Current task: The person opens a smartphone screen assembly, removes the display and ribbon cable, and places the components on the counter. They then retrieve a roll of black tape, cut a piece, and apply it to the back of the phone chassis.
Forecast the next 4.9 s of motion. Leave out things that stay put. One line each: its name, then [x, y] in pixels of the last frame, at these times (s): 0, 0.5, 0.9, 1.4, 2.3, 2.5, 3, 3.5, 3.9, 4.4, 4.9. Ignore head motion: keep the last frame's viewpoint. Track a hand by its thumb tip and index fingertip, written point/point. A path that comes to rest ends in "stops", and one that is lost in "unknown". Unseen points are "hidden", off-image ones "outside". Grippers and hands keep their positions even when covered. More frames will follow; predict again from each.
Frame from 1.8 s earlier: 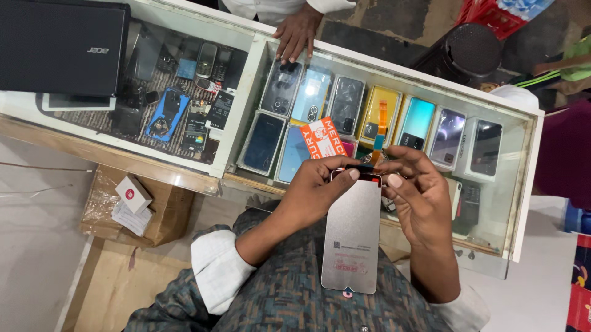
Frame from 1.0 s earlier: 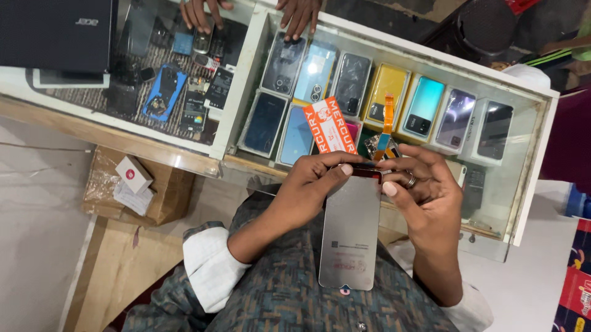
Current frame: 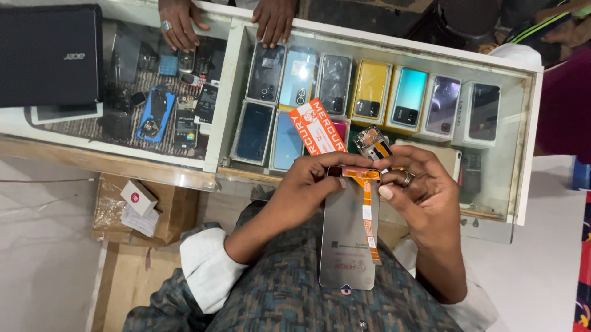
phone display panel with orange ribbon cable: [349, 229] [346, 227] [340, 228] [338, 226] [341, 260] [329, 293] outside outside outside outside outside
left hand: [339, 186]/[367, 165] [346, 169]/[361, 159] [334, 171]/[344, 152] [324, 172]/[332, 156] [358, 207]/[370, 203] [359, 243]/[370, 244] [366, 307]/[373, 299] outside outside outside [304, 327]/[322, 296]
right hand: [383, 189]/[395, 149] [371, 183]/[384, 140] [356, 170]/[364, 134] [340, 164]/[340, 130] [437, 276]/[468, 252] outside outside outside outside outside outside/[347, 293]

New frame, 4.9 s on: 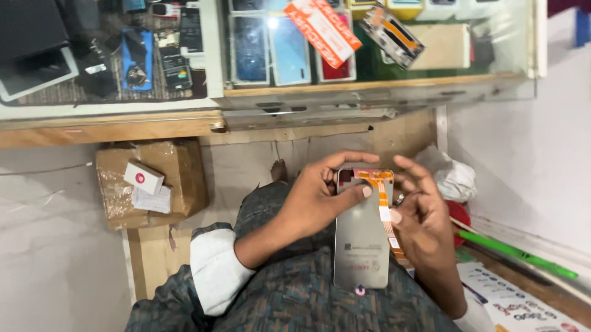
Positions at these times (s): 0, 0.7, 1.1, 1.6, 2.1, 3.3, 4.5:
phone display panel with orange ribbon cable: [362, 231] [313, 135] [323, 100] [323, 103] [337, 89] [352, 72] [311, 46]
phone chassis frame: [392, 36] [392, 36] [392, 36] [386, 34] [401, 32] [431, 1] [397, 31]
left hand: [368, 193]/[377, 161] [287, 98]/[292, 86] [291, 63]/[292, 55] [299, 68]/[300, 64] [316, 51]/[319, 49] [333, 27]/[337, 26] [293, 20]/[285, 13]
right hand: [390, 213]/[398, 160] [356, 98]/[351, 88] [332, 85]/[338, 49] [381, 59]/[400, 17] [395, 50]/[414, 19] outside/[414, 3] [406, 39]/[391, 21]

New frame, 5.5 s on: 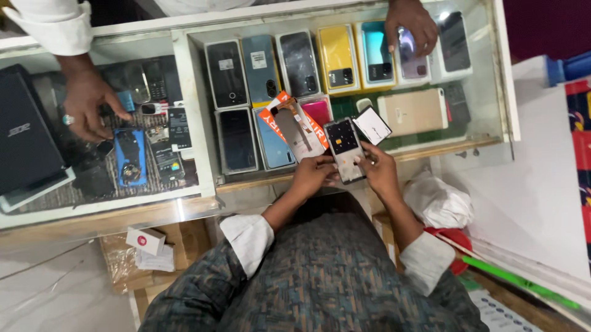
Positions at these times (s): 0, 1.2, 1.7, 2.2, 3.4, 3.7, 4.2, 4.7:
phone chassis frame: [346, 150] hidden hidden hidden [343, 134] stops
roll of black tape: hidden outside outside outside outside [339, 285] [378, 218] [373, 209]
left hand: [339, 161]/[344, 154] [459, 277]/[457, 272] [481, 309]/[479, 304] [469, 310]/[470, 304] outside [341, 272]/[339, 272] [385, 213]/[382, 213] [357, 220]/[365, 218]
right hand: [348, 149]/[351, 128] outside outside outside [368, 289]/[367, 291] [353, 255]/[356, 255] [388, 200]/[383, 205] [381, 169]/[375, 182]

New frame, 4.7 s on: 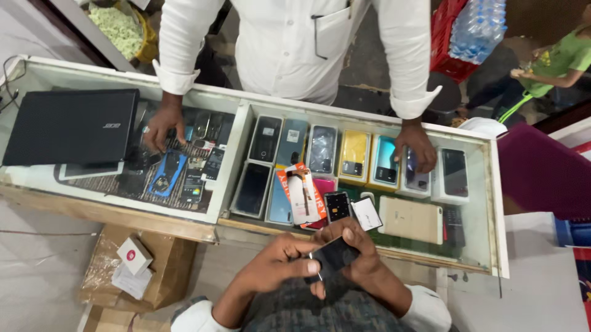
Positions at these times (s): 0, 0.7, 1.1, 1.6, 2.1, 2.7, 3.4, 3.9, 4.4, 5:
roll of black tape: [331, 260] [295, 237] [286, 229] [253, 217] [245, 217] [231, 210] [241, 206] [248, 210] [256, 213] [276, 224]
left hand: [317, 269]/[326, 274] [289, 236]/[306, 241] [281, 235]/[302, 235] [258, 241]/[273, 222] [271, 250]/[274, 227] [268, 240]/[263, 217] [272, 233]/[270, 210] [278, 237]/[276, 216] [285, 233]/[285, 222] [298, 245]/[302, 234]
right hand: [350, 234]/[347, 250] [309, 220]/[320, 229] [307, 200]/[312, 219] [294, 220]/[301, 213] [279, 235]/[281, 227] [278, 224]/[277, 218] [281, 213]/[288, 209] [292, 219]/[290, 207] [289, 220]/[290, 217] [301, 226]/[306, 218]

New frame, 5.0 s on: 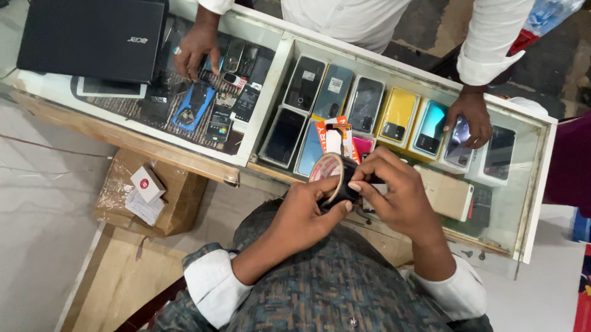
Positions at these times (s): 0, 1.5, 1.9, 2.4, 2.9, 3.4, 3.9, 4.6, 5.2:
roll of black tape: [334, 181] [347, 230] [308, 297] outside outside outside outside outside outside
left hand: [348, 205]/[352, 194] [366, 240]/[359, 213] [321, 270]/[315, 263] outside/[335, 329] outside outside outside outside outside
right hand: [353, 185]/[361, 178] [369, 226]/[372, 220] [331, 268]/[334, 253] outside/[369, 329] outside outside outside outside outside

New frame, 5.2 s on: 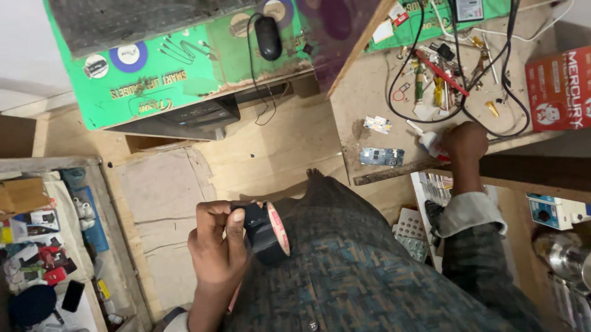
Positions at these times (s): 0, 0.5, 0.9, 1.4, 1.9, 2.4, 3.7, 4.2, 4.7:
roll of black tape: [268, 232] [226, 241] [108, 265] outside outside outside outside stops
small yellow cutter: hidden [478, 119] [216, 170] hidden hidden hidden outside outside outside
left hand: [239, 210]/[230, 212] [212, 210]/[202, 209] [107, 225]/[96, 225] outside outside outside outside outside outside
right hand: [446, 124]/[462, 127] [490, 97]/[491, 88] [211, 168]/[221, 165] outside outside outside outside outside outside

